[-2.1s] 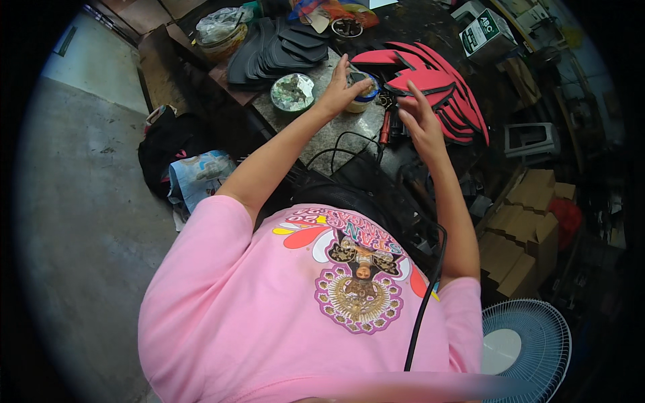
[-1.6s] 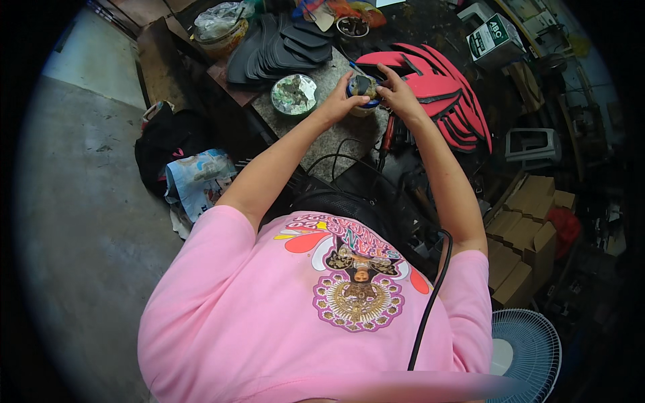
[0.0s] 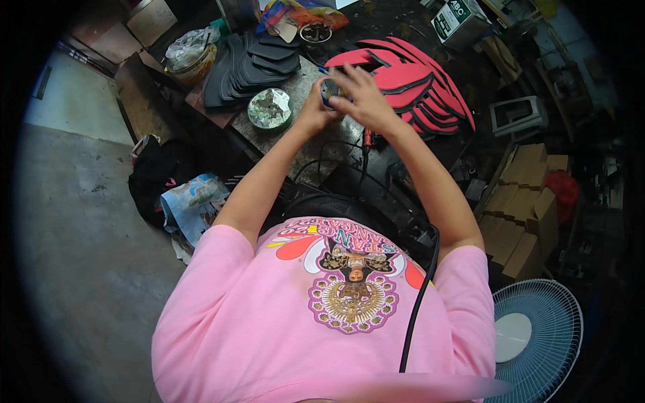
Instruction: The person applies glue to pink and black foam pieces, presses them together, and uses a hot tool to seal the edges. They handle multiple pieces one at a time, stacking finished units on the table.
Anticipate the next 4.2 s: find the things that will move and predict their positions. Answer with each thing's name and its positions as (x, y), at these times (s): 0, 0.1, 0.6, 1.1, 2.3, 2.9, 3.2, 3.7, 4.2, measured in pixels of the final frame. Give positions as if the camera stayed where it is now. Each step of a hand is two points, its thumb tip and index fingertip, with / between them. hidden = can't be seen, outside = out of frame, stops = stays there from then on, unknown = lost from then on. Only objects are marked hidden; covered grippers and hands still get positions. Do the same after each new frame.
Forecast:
small glue jar with blue lid: (332, 95) (334, 94) (325, 80) stops
left hand: (345, 113)/(327, 78) (343, 110)/(324, 77) (338, 101)/(298, 73) (319, 128)/(320, 112) (327, 127)/(323, 113) stops
right hand: (337, 98)/(335, 75) (330, 110)/(326, 90) (429, 150)/(438, 130) (406, 190)/(420, 174) stops

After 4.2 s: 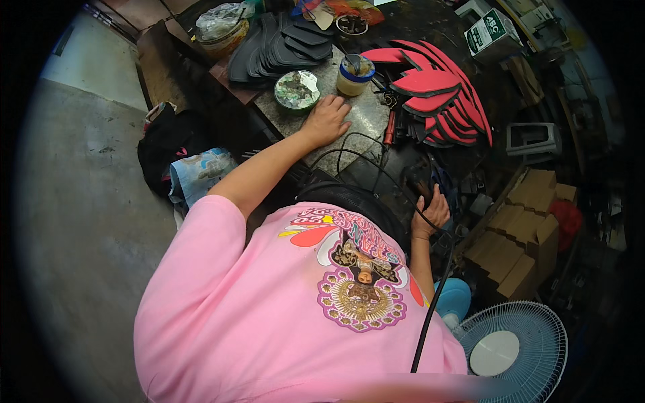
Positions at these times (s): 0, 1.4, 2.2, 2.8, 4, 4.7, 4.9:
small glue jar with blue lid: (355, 76) (369, 96) (368, 95) (366, 93) (359, 74) (346, 74) (346, 74)
ballpoint pen with blue cap: (377, 84) (377, 84) (377, 84) (377, 84) (377, 84) (365, 87) (362, 88)
left hand: (349, 123)/(348, 108) (367, 110)/(367, 60) (369, 111)/(366, 63) (367, 108)/(358, 59) (359, 84)/(368, 46) (380, 94)/(381, 85) (379, 94)/(378, 89)
right hand: (421, 196)/(438, 185) (377, 120)/(375, 81) (373, 84)/(369, 76) (373, 103)/(371, 69) (414, 195)/(427, 179) stops

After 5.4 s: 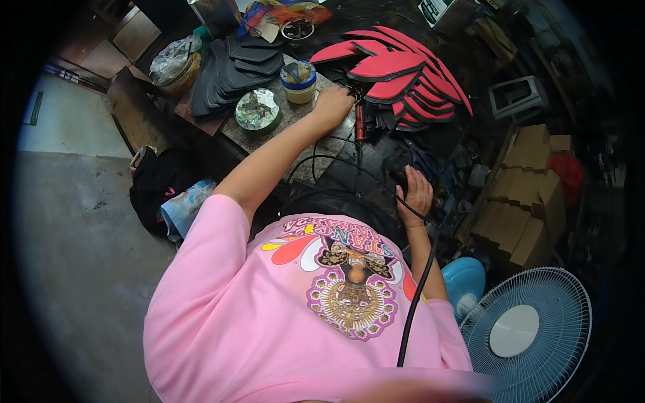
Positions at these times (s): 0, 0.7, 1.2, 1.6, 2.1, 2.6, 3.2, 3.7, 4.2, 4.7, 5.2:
ballpoint pen with blue cap: (319, 94) (337, 113) (314, 114) (328, 109) (339, 98) (345, 98) (333, 94) stops
left hand: (344, 106)/(348, 102) (328, 99)/(327, 87) (301, 112)/(297, 109) (305, 113)/(309, 113) (329, 106)/(331, 104) (337, 94)/(339, 95) (323, 101)/(314, 82) (310, 92)/(313, 61) (311, 94)/(314, 58) (290, 155)/(294, 137) (261, 225)/(256, 224)
right hand: (400, 187)/(408, 167) (399, 187)/(408, 167) (401, 185)/(410, 166) (401, 185)/(410, 165) (401, 185)/(410, 166) (401, 185)/(411, 166) (401, 185)/(410, 167) (401, 186)/(410, 166) (399, 186)/(408, 166) (399, 187)/(407, 168) (410, 207)/(422, 188)

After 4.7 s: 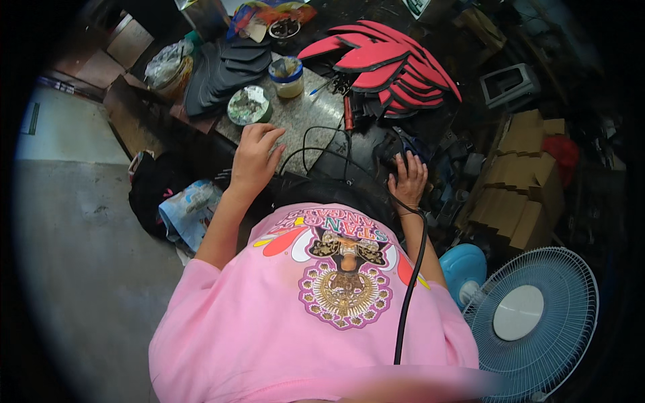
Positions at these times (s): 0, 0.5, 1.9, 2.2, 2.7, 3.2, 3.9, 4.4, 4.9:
left hand: (281, 146)/(283, 129) (257, 218)/(252, 217) (284, 195)/(278, 199) (284, 192)/(286, 197) (283, 195)/(275, 205) (278, 201)/(278, 209) (277, 205)/(284, 212) (282, 210)/(287, 198) (274, 226)/(281, 207)
right hand: (392, 175)/(399, 155) (404, 194)/(414, 174) (382, 209)/(395, 190) (375, 207)/(390, 188) (374, 207)/(386, 187) (364, 202)/(368, 181) (368, 203)/(363, 188) (372, 223)/(370, 208) (362, 247)/(362, 233)

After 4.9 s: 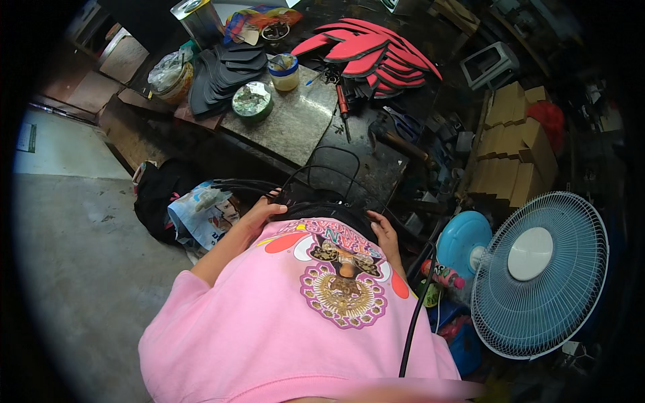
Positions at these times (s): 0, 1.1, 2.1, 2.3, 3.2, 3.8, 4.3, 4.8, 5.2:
left hand: (285, 210)/(289, 194) (265, 233)/(272, 216) (279, 230)/(287, 222) (281, 225)/(288, 218) (281, 246)/(279, 230) (330, 142)/(324, 120) (327, 138)/(319, 125) stops
right hand: (370, 224)/(368, 211) (340, 238)/(337, 228) (349, 240)/(356, 228) (352, 238)/(356, 229) (395, 205)/(410, 188) (373, 170)/(384, 151) (382, 164)/(391, 147) (388, 160)/(398, 143) (389, 160)/(399, 143)

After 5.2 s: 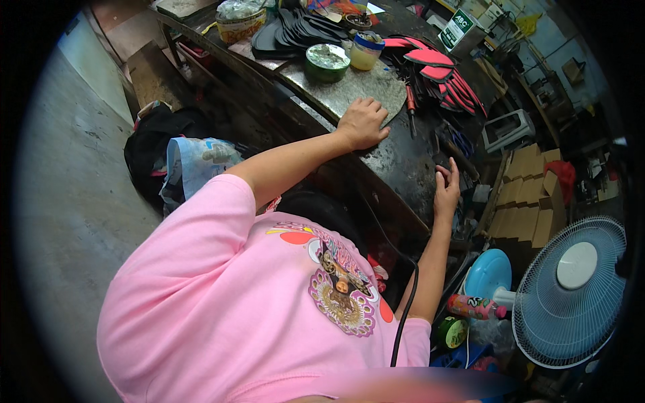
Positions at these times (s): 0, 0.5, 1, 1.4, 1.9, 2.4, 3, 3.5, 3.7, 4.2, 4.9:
left hand: (388, 129)/(382, 116) (388, 129)/(382, 115) (383, 113)/(376, 101) (386, 116)/(379, 103) (397, 77)/(394, 77) (398, 79)/(396, 82) (404, 80)/(402, 90) (414, 90)/(409, 98) (416, 92)/(411, 99) (411, 88)/(410, 95) (409, 85)/(404, 96)
right hand: (439, 173)/(451, 158) (427, 162)/(438, 142) (378, 111)/(392, 95) (380, 117)/(390, 100) (400, 106)/(411, 113) (407, 100)/(412, 110) (408, 102)/(411, 102) (410, 101)/(413, 96) (411, 100)/(415, 94) (398, 103)/(409, 89) unknown

